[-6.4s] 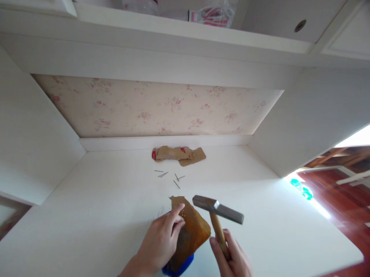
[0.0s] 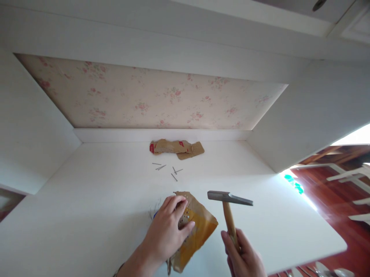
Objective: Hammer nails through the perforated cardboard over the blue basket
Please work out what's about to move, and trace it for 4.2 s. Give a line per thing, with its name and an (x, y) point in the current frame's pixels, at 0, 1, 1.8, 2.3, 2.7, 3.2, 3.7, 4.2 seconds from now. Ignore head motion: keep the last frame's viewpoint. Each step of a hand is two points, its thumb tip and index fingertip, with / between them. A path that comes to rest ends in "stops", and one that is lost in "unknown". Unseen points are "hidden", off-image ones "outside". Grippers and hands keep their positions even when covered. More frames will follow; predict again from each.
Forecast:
hammer with wooden handle: (228, 214) (227, 214) (223, 212) (222, 213) (220, 211) (217, 212) stops
perforated brown and yellow cardboard: (191, 229) (185, 228) (184, 229) (184, 229) (185, 228) (184, 227) stops
thin metal nail: (179, 170) (179, 170) (190, 202) (188, 204) (191, 204) stops
left hand: (189, 220)/(190, 202) (178, 172)/(177, 167) (181, 204)/(184, 203) (188, 208)/(189, 201) (188, 209)/(192, 206) (190, 211)/(193, 207) (189, 212)/(192, 205) (188, 210)/(191, 205)
right hand: (223, 228)/(227, 241) (220, 223)/(222, 235) (215, 216)/(214, 225) (216, 216)/(214, 227) (214, 215)/(212, 225) (209, 217)/(210, 227) (207, 216)/(208, 224) (207, 216)/(207, 224)

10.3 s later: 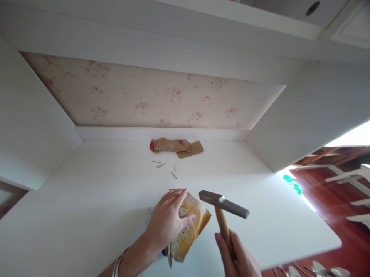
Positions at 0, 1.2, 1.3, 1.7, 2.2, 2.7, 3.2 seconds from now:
hammer with wooden handle: (221, 218) (215, 210) (216, 209) (216, 208) (220, 210) (216, 214) (214, 214)
perforated brown and yellow cardboard: (187, 225) (180, 227) (180, 226) (180, 226) (181, 228) (177, 228) (181, 228)
thin metal nail: (159, 165) (159, 165) (159, 165) (157, 167) (159, 163) (178, 207) (184, 217)
left hand: (190, 215)/(190, 192) (156, 183)/(157, 180) (154, 177)/(156, 175) (155, 168)/(157, 167) (154, 166)/(157, 167) (175, 203)/(175, 205) (182, 216)/(183, 217)
right hand: (217, 238)/(216, 237) (203, 219)/(208, 230) (203, 219)/(209, 230) (203, 216)/(208, 228) (204, 220)/(211, 228) (201, 224)/(209, 233) (200, 223)/(207, 232)

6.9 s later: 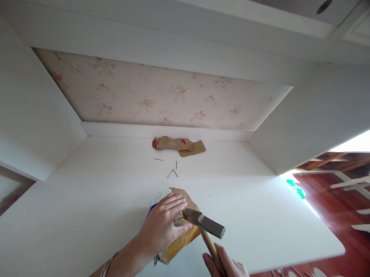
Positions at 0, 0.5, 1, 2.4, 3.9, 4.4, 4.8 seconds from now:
hammer with wooden handle: hidden hidden (224, 215) (221, 215) (214, 210) stops
thin metal nail: (158, 159) (158, 159) (158, 159) (162, 162) (180, 202) (181, 212) (182, 210)
left hand: (188, 223)/(191, 204) (185, 223)/(187, 193) (186, 222)/(188, 196) (159, 162)/(160, 165) (178, 204)/(181, 204) (180, 208)/(180, 210) (178, 205)/(180, 211)

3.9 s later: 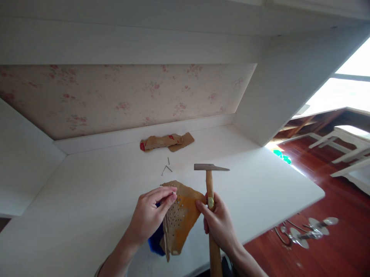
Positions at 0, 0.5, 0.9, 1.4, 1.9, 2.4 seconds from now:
hammer with wooden handle: (210, 192) (210, 193) (210, 191) (209, 190) (208, 189) (206, 203)
thin metal nail: (175, 193) (179, 203) stops
left hand: (175, 197)/(178, 195) (178, 200)/(178, 202) (175, 198)/(178, 203) stops
right hand: (198, 198)/(205, 204) (198, 199)/(205, 204) (198, 197)/(205, 202) (198, 197)/(204, 201) (200, 196)/(206, 204) (204, 223)/(212, 236)

